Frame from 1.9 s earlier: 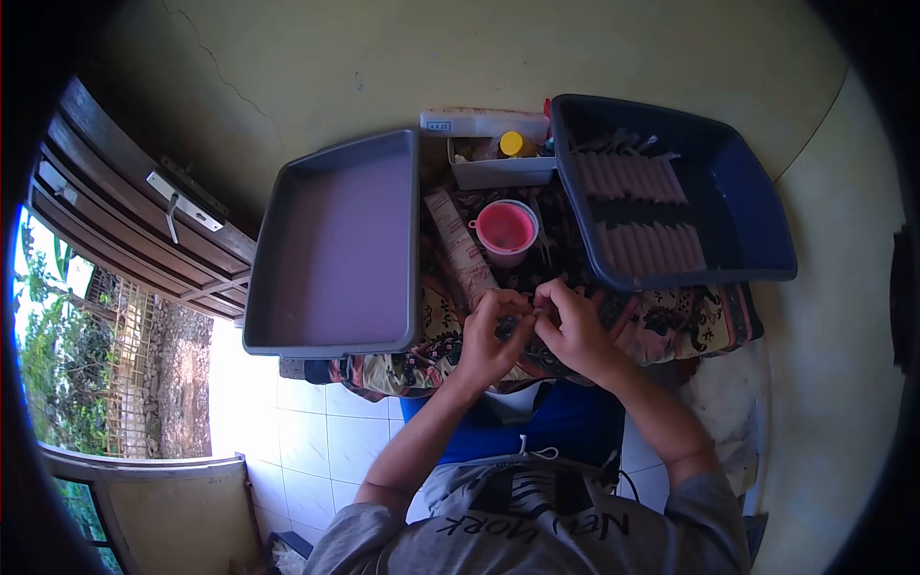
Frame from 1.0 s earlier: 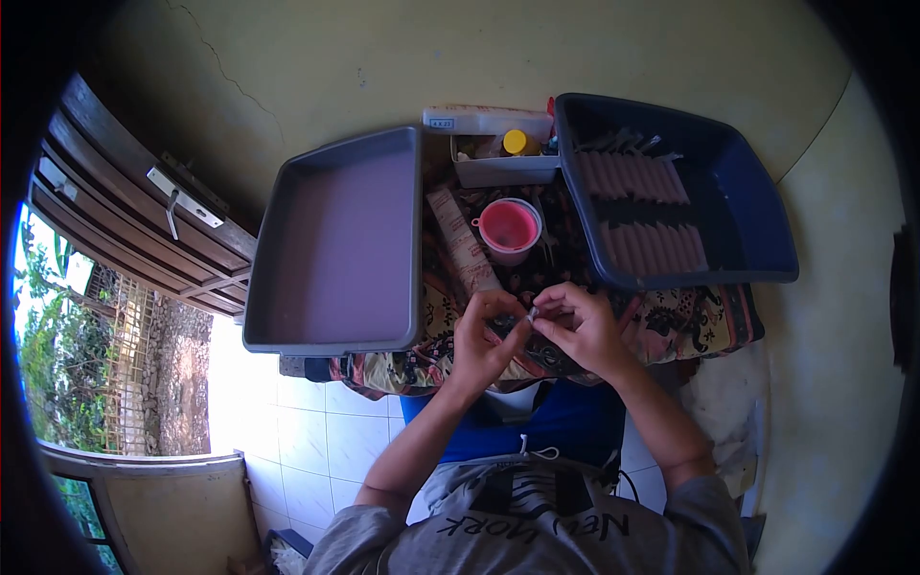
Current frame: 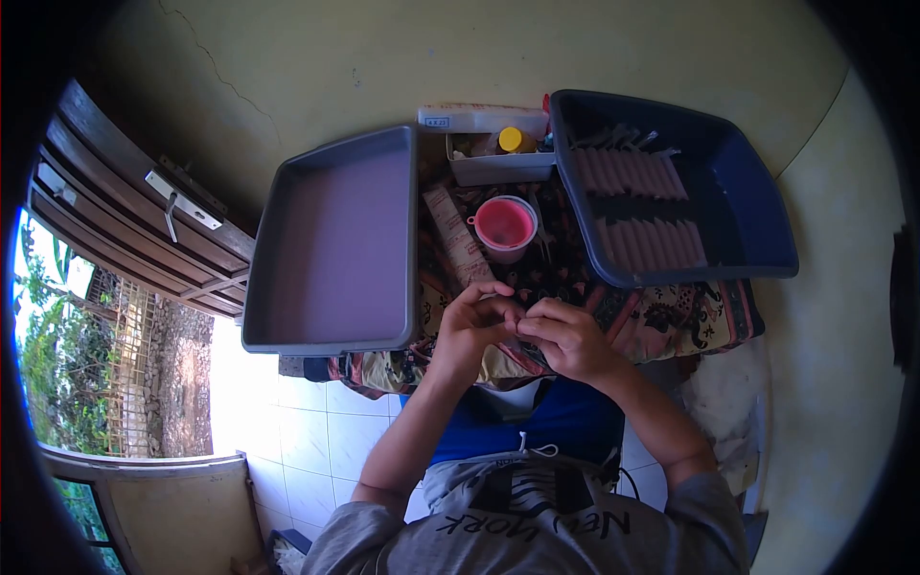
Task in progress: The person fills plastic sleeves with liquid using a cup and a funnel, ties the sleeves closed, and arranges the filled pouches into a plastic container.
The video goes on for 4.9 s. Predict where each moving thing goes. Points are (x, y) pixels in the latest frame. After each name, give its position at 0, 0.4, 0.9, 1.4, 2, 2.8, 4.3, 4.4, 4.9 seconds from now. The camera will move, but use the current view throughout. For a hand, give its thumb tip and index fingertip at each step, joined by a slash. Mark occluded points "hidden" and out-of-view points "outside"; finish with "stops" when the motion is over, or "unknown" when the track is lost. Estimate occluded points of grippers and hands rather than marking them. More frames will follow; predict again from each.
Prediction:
purple filled plastic sleeve: (517, 333) (518, 340) (508, 347) (501, 361) (508, 361) (522, 343) (507, 318) stops
left hand: (514, 325)/(508, 288) (511, 327)/(492, 306) (514, 349)/(520, 317) (506, 353)/(504, 349) (501, 341)/(501, 343) (503, 297)/(505, 302) (488, 284)/(488, 289) (484, 280)/(483, 284) (497, 282)/(499, 285)
right hand: (533, 334)/(523, 325) (527, 358)/(529, 344) (518, 353)/(522, 341) (518, 362)/(522, 353) (519, 366)/(524, 355) (533, 338)/(532, 330) (521, 330)/(524, 318) (526, 332)/(528, 320) (522, 322)/(528, 313)

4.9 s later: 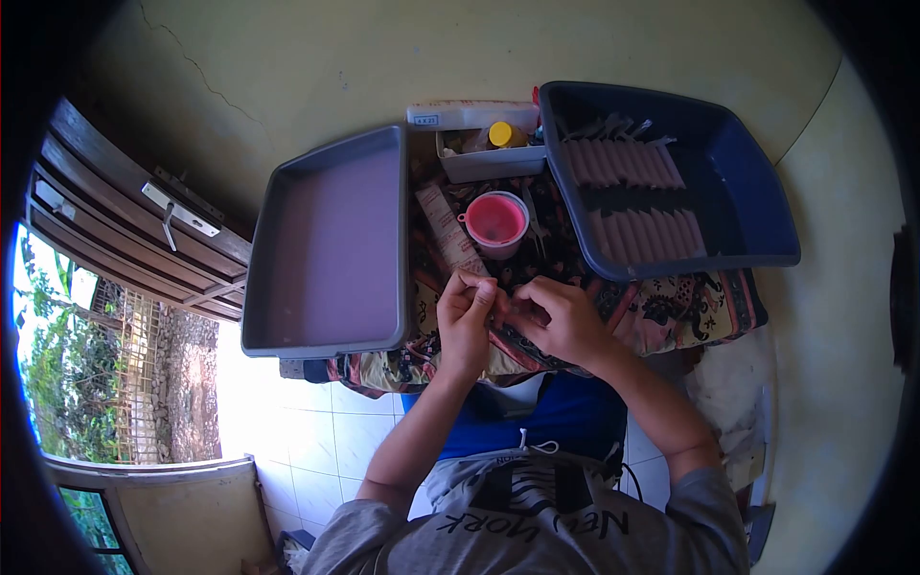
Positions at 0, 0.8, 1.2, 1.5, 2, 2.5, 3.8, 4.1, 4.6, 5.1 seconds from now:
purple filled plastic sleeve: (503, 312) (500, 313) (497, 329) (499, 336) (505, 340) (526, 290) (690, 208) (709, 179) (684, 165) (678, 168)
left hand: (487, 279)/(489, 283) (481, 271)/(478, 278) (483, 265)/(484, 272) (464, 257)/(466, 265) (433, 249)/(436, 255) (427, 273)/(428, 270) (656, 190)/(657, 181) (703, 204)/(703, 206) (680, 186)/(677, 169) (671, 189)/(669, 176)
right hand: (514, 319)/(520, 310) (508, 316)/(506, 304) (505, 319)/(502, 307) (501, 330)/(496, 326) (497, 346)/(481, 318) (536, 302)/(544, 270) (696, 216)/(696, 201) (712, 186)/(711, 174) (694, 169)/(686, 168) (690, 179)/(687, 179)

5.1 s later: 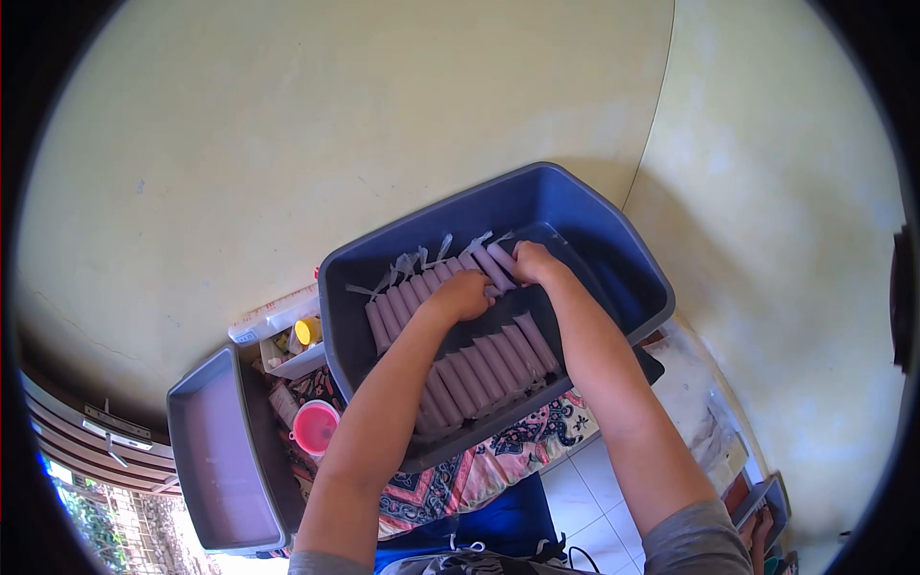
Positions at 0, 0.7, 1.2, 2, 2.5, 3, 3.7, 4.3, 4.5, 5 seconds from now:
right hand: (519, 271)/(519, 268) (522, 269)/(506, 250) (515, 270)/(517, 256) (431, 306)/(436, 300) (383, 524)/(380, 517) (363, 509)/(363, 504) (347, 478)/(341, 470) (343, 480)/(331, 469) (344, 480)/(335, 474) (337, 475)/(334, 472)

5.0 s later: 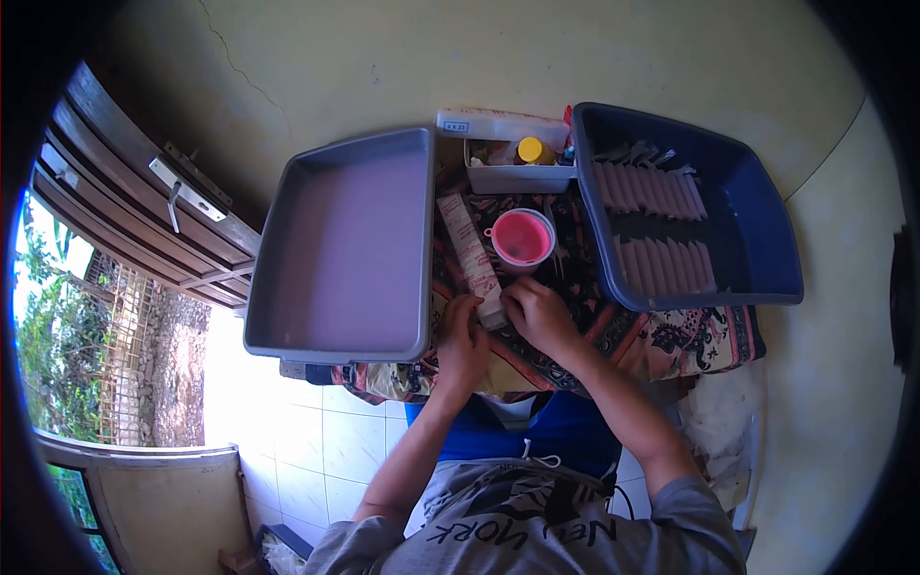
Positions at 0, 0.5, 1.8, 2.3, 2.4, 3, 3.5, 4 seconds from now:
clear plastic sleeve: hidden (498, 307) (550, 362) (529, 350) (527, 352) (528, 350) (529, 346) (521, 313)
pink funnel: (520, 237) (520, 237) (520, 237) (520, 237) (520, 237) (519, 234) (536, 213) (574, 227)
left hand: (475, 329)/(479, 300) (483, 331)/(492, 308) (542, 356)/(541, 336) (513, 336)/(497, 317) (512, 337)/(495, 319) (512, 332)/(488, 317) (512, 322)/(492, 305) (519, 302)/(497, 287)
right hand: (508, 300)/(507, 296) (514, 293)/(515, 287) (572, 333)/(565, 325) (558, 299)/(558, 279) (554, 288)/(556, 263) (519, 261)/(520, 252) (538, 244)/(539, 236) (597, 265)/(594, 254)

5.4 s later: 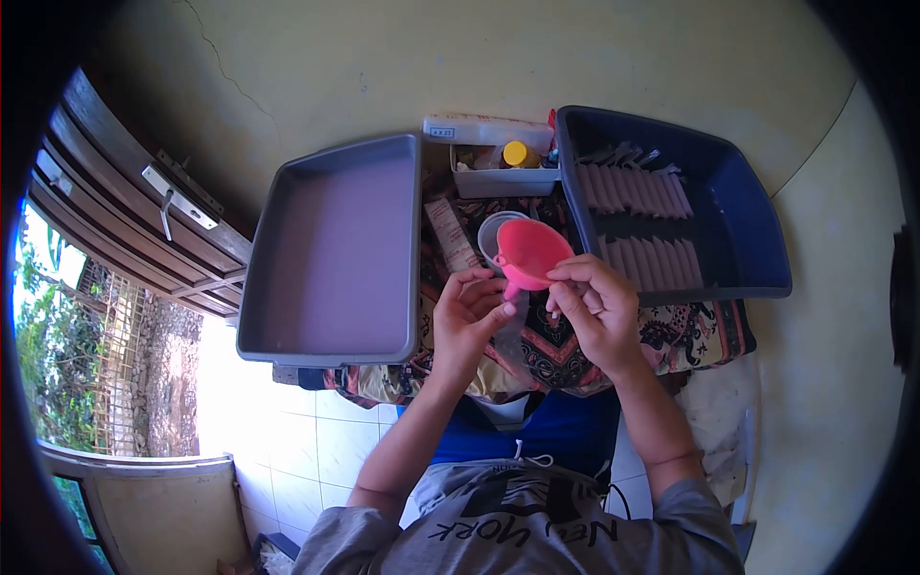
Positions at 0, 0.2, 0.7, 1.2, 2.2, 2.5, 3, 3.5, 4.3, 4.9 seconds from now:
clear plastic sleeve: (510, 339) (509, 344) (507, 346) (495, 351) hidden hidden (506, 338) (508, 332) (496, 321) (479, 310)
pink funnel: (532, 256) (523, 265) (506, 274) (487, 295) (486, 311) (500, 308) (511, 276) (509, 269) (490, 252) (453, 239)
translucent plastic cup: (499, 237) (499, 237) (499, 237) (509, 239) (510, 236) (514, 238) (531, 193) (524, 186) (538, 171) (514, 224)
left hand: (510, 301)/(488, 274) (516, 305)/(490, 271) (506, 311)/(480, 277) (494, 328)/(471, 304) (492, 341)/(470, 320) (501, 340)/(479, 315) (510, 307)/(485, 276) (512, 303)/(486, 270) (493, 293)/(465, 268) (467, 282)/(434, 256)
right hand: (556, 286)/(552, 276) (545, 294)/(542, 283) (529, 300)/(523, 289) (516, 250)/(523, 275) (536, 249)/(529, 275) (545, 248)/(544, 280) (573, 205)/(575, 243) (563, 201)/(579, 241) (569, 187)/(571, 230) (526, 232)/(529, 255)

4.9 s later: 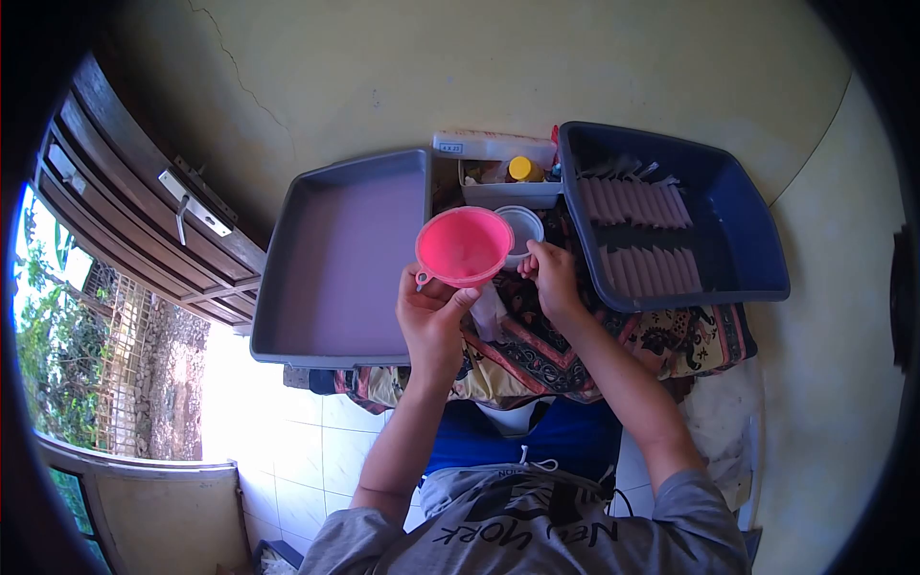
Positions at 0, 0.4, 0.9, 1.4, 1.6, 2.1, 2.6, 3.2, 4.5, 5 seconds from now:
clear plastic sleeve: (487, 312) (486, 311) (497, 312) (495, 306) (492, 304) (494, 299) (525, 289) (531, 297) (527, 302) (536, 303)
pink funnel: (463, 246) (464, 246) (493, 243) (530, 221) (529, 212) (506, 235) stops
left hand: (476, 285)/(445, 262) (477, 286)/(446, 260) (502, 282)/(470, 257) (496, 278)/(471, 260) (486, 272)/(461, 260) (495, 273)/(470, 261) (486, 267)/(498, 251) (520, 293)/(532, 294) (517, 288)/(515, 274) (507, 287)/(503, 273)
right hand: (531, 242)/(534, 264) (528, 243)/(532, 269) (534, 257)/(542, 233) (551, 256)/(561, 235) (541, 243)/(552, 228) (515, 286)/(512, 256) (530, 263)/(534, 261) (528, 248)/(533, 252) (533, 280)/(536, 278) (543, 270)/(543, 268)

